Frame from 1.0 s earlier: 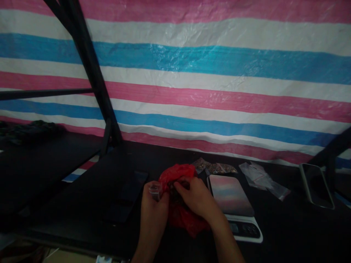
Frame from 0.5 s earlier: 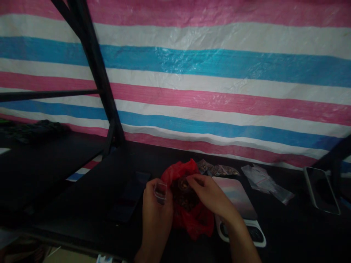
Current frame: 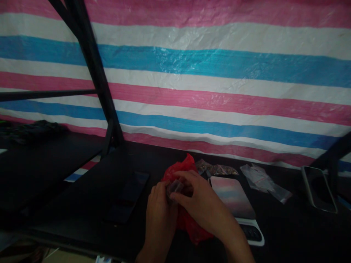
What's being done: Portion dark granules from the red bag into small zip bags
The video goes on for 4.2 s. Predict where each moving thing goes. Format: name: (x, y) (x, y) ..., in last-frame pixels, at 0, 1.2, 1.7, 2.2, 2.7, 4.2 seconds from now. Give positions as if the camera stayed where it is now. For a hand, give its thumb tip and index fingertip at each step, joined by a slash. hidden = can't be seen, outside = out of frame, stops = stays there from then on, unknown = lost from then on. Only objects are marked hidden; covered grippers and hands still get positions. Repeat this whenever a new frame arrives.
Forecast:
small clear zip bag: (170, 192) (164, 206) (160, 205) (157, 200) (160, 199) (156, 199)
small clear plastic scoop cup: (177, 188) (191, 192) (191, 191) (186, 198) (183, 191) (196, 190)
left hand: (173, 191)/(174, 187) (174, 199)/(165, 198) (169, 204)/(162, 195) (170, 200)/(163, 193) (173, 197)/(166, 193) (166, 201)/(153, 190)
right hand: (172, 194)/(168, 177) (194, 196)/(186, 190) (198, 197)/(186, 188) (195, 206)/(180, 199) (189, 197)/(178, 188) (189, 199)/(184, 185)

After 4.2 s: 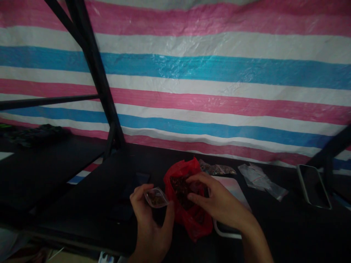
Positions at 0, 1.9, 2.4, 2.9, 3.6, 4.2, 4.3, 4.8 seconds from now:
small clear zip bag: (156, 199) (225, 194) (225, 193) (223, 176) (203, 180) stops
small clear plastic scoop cup: (195, 189) (194, 179) stops
right hand: (187, 197)/(183, 184) (238, 179)/(232, 176) (233, 180)/(228, 178) (236, 172)/(233, 174) (208, 170)/(210, 163) (206, 172)/(208, 166) stops

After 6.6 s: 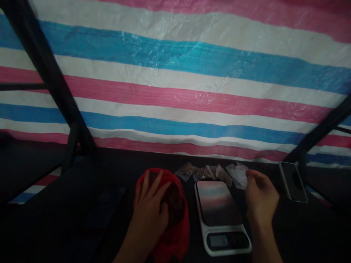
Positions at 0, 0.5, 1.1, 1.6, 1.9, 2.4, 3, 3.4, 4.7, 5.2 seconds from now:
small clear zip bag: hidden hidden (232, 171) (246, 180) (223, 190) (206, 211) (205, 221) (192, 208) (192, 202) (124, 188)
left hand: (158, 201)/(170, 183) (151, 191)/(153, 178) (154, 192)/(164, 189) (163, 199)/(176, 200) (215, 214)/(210, 190) (202, 215)/(200, 187) (187, 213)/(201, 201) (176, 209)/(183, 189) (190, 204)/(190, 183) (129, 180)/(140, 174)

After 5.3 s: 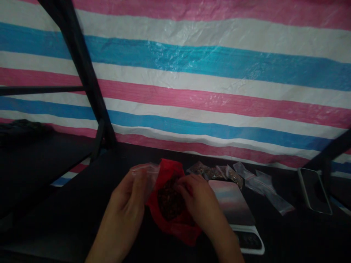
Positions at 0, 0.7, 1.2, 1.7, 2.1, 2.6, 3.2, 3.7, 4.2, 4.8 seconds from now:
small clear zip bag: (145, 178) (160, 199) (153, 194) (167, 185) (177, 185) (155, 181) (164, 203) (157, 196) (169, 199) (155, 195)
small clear plastic scoop cup: (178, 186) (180, 193) (173, 191) (183, 179) (183, 182) (187, 178) (185, 197) (177, 191) (174, 194) (186, 189)
left hand: (151, 168)/(159, 174) (166, 184)/(167, 197) (154, 171)/(163, 182) (170, 187)/(170, 173) (176, 193)/(178, 175) (164, 178)/(163, 174) (173, 185)/(174, 195) (171, 194)/(169, 198) (181, 202)/(181, 190) (165, 199)/(163, 191)
right hand: (181, 184)/(177, 185) (190, 194)/(175, 186) (178, 194)/(170, 188) (185, 180)/(181, 172) (190, 187)/(174, 176) (191, 183)/(182, 172) (190, 205)/(175, 199) (182, 194)/(173, 188) (183, 197)/(163, 192) (192, 193)/(182, 185)

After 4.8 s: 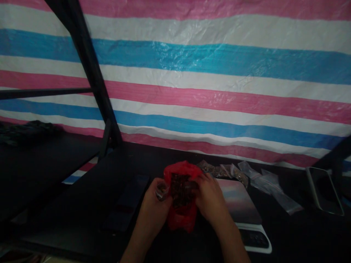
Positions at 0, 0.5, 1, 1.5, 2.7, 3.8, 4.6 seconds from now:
small clear zip bag: (161, 191) (159, 190) (160, 190) (174, 195) (160, 189) (169, 189) (172, 191)
small clear plastic scoop cup: (191, 187) (185, 188) (181, 185) (178, 190) (184, 182) (176, 183) (176, 187)
left hand: (171, 196)/(169, 188) (171, 195)/(168, 186) (171, 191)/(169, 186) (183, 192)/(181, 188) (174, 180)/(169, 184) (174, 187)/(172, 180) (174, 193)/(177, 182)
right hand: (197, 191)/(186, 182) (188, 192)/(179, 183) (186, 188)/(179, 185) (188, 194)/(168, 188) (190, 186)/(183, 177) (182, 187)/(175, 177) (179, 194)/(166, 177)

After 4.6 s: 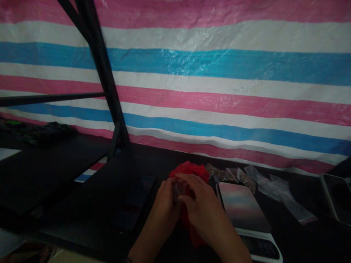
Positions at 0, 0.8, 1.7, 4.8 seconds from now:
small clear zip bag: (177, 193) (164, 192) (192, 189) (237, 196)
small clear plastic scoop cup: (182, 188) (196, 190) hidden (193, 189)
left hand: (179, 195)/(182, 184) (173, 176)/(171, 169) (189, 178)/(191, 180) unknown
right hand: (185, 196)/(172, 178) (195, 190)/(193, 185) (201, 182)/(195, 186) (250, 185)/(245, 189)

